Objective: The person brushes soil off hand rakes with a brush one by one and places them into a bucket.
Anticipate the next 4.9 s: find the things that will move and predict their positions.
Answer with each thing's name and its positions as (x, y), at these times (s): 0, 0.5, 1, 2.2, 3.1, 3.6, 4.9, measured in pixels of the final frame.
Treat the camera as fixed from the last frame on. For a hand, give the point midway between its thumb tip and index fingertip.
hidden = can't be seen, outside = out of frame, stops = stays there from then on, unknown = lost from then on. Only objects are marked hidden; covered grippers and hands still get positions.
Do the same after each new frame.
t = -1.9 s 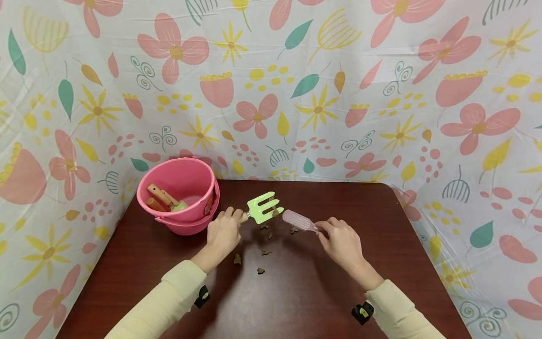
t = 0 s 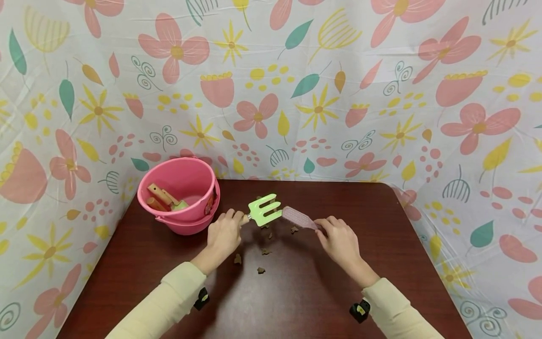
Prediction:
green hand rake with wooden handle: (254, 214) (254, 215) (253, 217) (260, 217) (264, 217) (268, 220) (272, 224)
pink scrub brush: (307, 222) (309, 223) (314, 220) (314, 216) (296, 218) (290, 218) (301, 208)
left hand: (248, 222) (249, 223) (249, 226) (262, 232) (271, 232) (277, 234) (279, 240)
right hand: (325, 227) (326, 229) (332, 226) (331, 222) (312, 223) (307, 224) (317, 214)

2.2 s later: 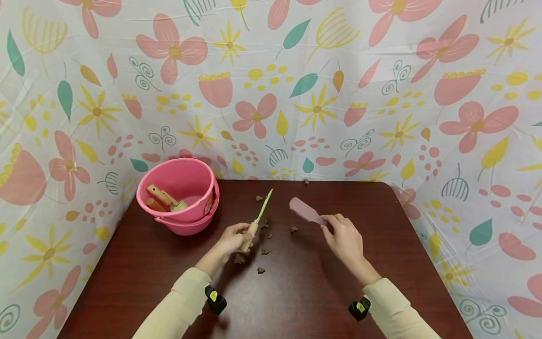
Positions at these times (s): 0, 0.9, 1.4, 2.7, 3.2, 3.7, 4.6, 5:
green hand rake with wooden handle: (259, 217) (263, 217) (267, 220) (271, 224) stops
pink scrub brush: (313, 216) (295, 218) (290, 218) (300, 208) (307, 205) (312, 205) (308, 212) (313, 212)
left hand: (261, 232) (270, 232) (276, 234) (278, 240) stops
right hand: (330, 221) (311, 223) (306, 224) (317, 213) (323, 211) (327, 212) (323, 218) (329, 217)

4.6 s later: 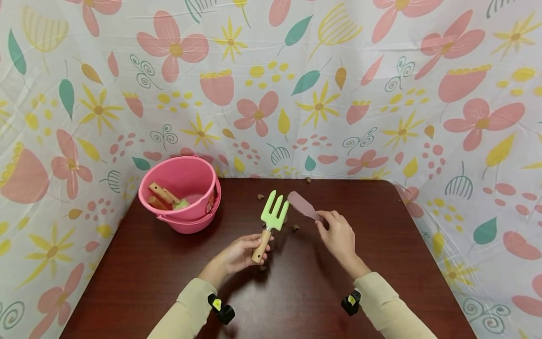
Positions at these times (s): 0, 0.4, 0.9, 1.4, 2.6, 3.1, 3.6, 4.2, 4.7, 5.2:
green hand rake with wooden handle: (270, 224) (270, 224) (265, 222) (262, 220) (254, 203) (254, 201) (245, 195) (230, 186) (212, 180) (192, 179)
pink scrub brush: (310, 211) (315, 210) (318, 210) (322, 214) (326, 216) stops
left hand: (277, 240) (277, 241) (270, 237) (264, 234) (251, 211) (248, 205) (239, 198) (223, 189) (207, 186) (188, 187)
right hand: (325, 217) (331, 216) (334, 217) (338, 219) (343, 221) (344, 222) stops

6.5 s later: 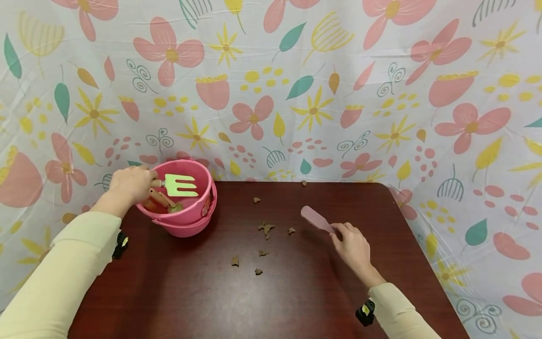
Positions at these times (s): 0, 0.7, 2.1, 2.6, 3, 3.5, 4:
green hand rake with wooden handle: (167, 185) (173, 197) stops
left hand: (163, 186) (169, 197) (177, 203) (171, 193) (180, 193) (196, 195) (210, 200)

